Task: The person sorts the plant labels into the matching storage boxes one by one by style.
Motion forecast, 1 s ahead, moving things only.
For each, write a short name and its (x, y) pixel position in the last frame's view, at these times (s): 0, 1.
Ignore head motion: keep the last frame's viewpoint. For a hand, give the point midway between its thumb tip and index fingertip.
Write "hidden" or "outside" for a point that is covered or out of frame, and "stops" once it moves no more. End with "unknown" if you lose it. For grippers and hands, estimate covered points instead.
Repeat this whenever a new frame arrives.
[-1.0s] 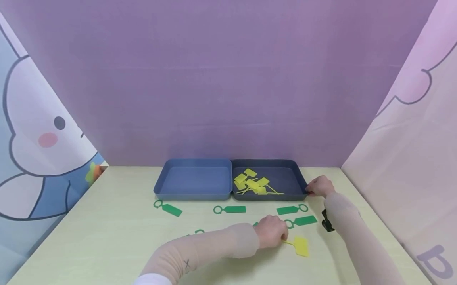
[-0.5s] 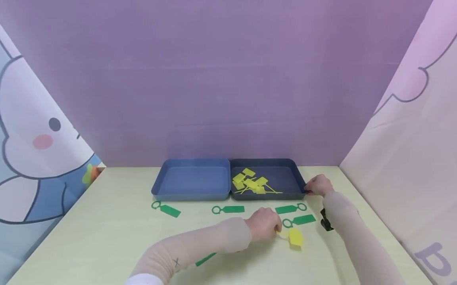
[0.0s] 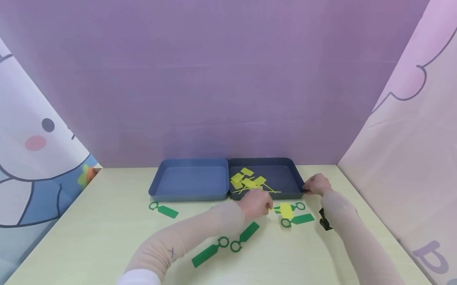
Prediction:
yellow plastic tag with thin stem: (286, 211) (260, 171)
left hand: (268, 210) (248, 175)

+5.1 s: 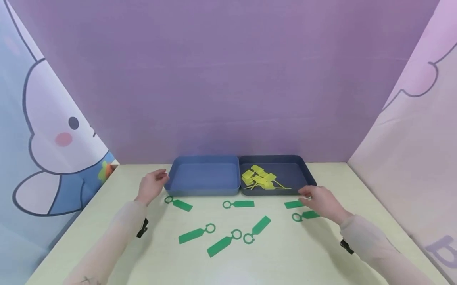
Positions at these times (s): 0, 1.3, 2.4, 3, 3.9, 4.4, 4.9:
green ring plant label: (306, 215) (308, 215) (308, 215) (305, 214) (275, 195) (258, 190) (243, 185)
right hand: (298, 197) (306, 215) (308, 217) (306, 216) (275, 199) (259, 193) (243, 189)

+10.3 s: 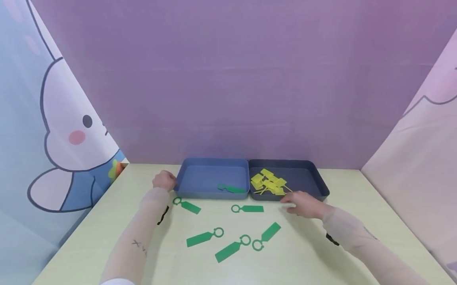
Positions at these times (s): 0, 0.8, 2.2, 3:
green ring plant label: hidden (308, 211) (304, 211) (293, 209)
right hand: (282, 208) (302, 213) (300, 214) (287, 211)

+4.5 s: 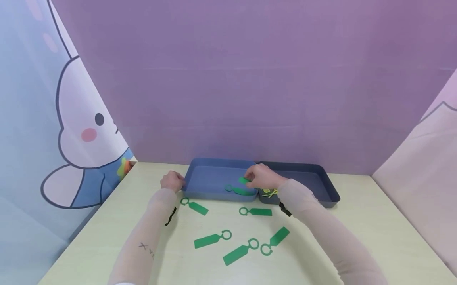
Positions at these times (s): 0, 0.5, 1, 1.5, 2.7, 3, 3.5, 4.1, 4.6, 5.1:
green ring plant label: (246, 181) (235, 176) (232, 175) (232, 180) (234, 182) (238, 186) stops
right hand: (243, 183) (232, 177) (230, 178) (230, 182) (232, 182) (233, 181) (240, 184) (259, 211) (271, 234) (272, 243)

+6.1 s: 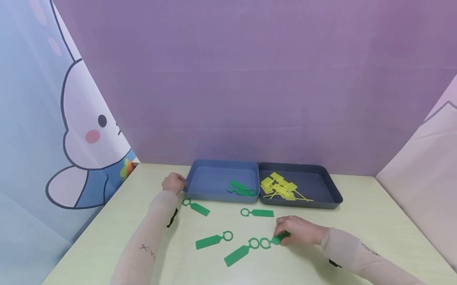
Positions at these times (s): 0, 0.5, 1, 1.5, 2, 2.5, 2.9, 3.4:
green ring plant label: (276, 240) (275, 239) (266, 227) (257, 212) (249, 193) (240, 181) (240, 176) (239, 178)
right hand: (276, 243) (275, 241) (266, 230) (257, 213) (246, 196) (239, 182) stops

